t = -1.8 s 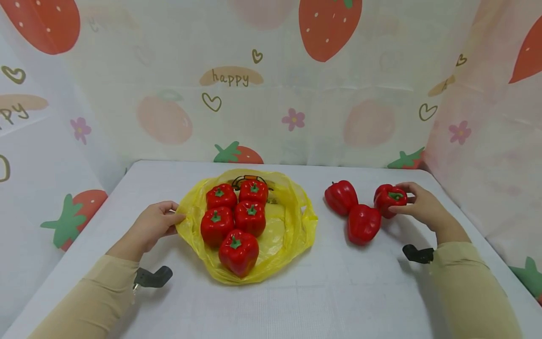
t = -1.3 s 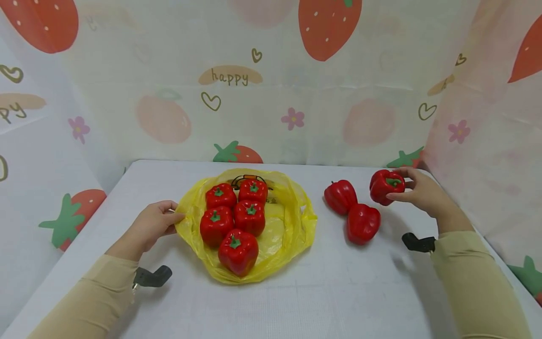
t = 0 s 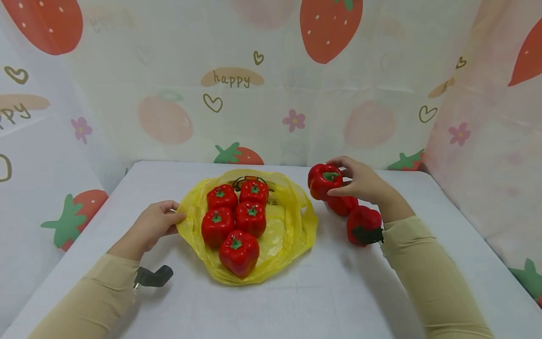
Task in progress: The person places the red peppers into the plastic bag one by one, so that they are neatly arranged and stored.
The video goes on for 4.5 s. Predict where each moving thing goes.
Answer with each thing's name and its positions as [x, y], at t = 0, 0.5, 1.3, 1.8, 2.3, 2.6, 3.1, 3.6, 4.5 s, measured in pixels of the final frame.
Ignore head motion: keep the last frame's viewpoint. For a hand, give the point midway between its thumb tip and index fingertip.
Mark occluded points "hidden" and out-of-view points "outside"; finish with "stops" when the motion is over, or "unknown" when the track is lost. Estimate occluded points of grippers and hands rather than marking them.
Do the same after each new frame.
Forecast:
red bell pepper: [324, 182] [296, 186] [281, 194] [279, 198] [278, 201] stops
right hand: [319, 177] [292, 182] [278, 189] [274, 193] [274, 197] [274, 199] [273, 200] [274, 197] [291, 187]

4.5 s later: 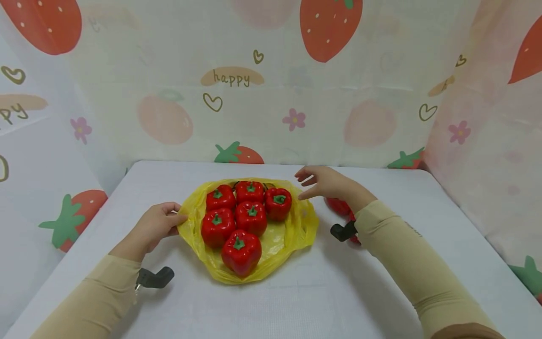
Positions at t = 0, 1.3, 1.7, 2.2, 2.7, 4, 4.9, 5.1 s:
red bell pepper: [355, 234] [355, 234] [364, 223] [363, 226] [366, 226] [338, 206] [290, 213] [286, 214]
right hand: [292, 187] [359, 205] [358, 212] [356, 216] [359, 215] [331, 201] [287, 207] [283, 208]

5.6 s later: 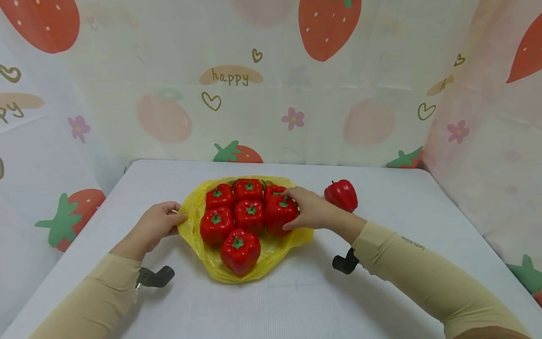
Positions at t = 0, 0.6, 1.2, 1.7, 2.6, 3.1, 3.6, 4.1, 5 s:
right hand: [278, 209] [278, 213] [278, 216] [278, 216] [296, 194] [317, 180] [331, 178] [330, 186] [332, 188]

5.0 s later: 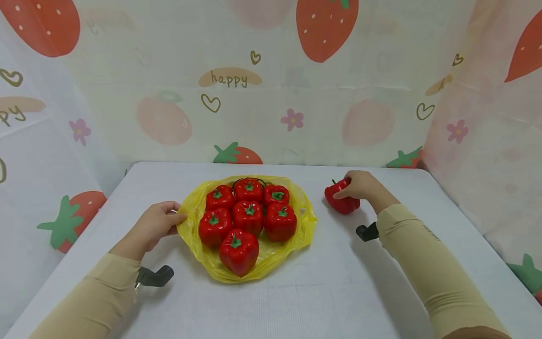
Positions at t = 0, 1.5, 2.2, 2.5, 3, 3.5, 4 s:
red bell pepper: [341, 196] [303, 191] [279, 221] [276, 226] [274, 234] [273, 245] [272, 250]
right hand: [332, 189] [300, 185] [277, 213] [275, 219] [274, 230] [274, 239] [274, 246]

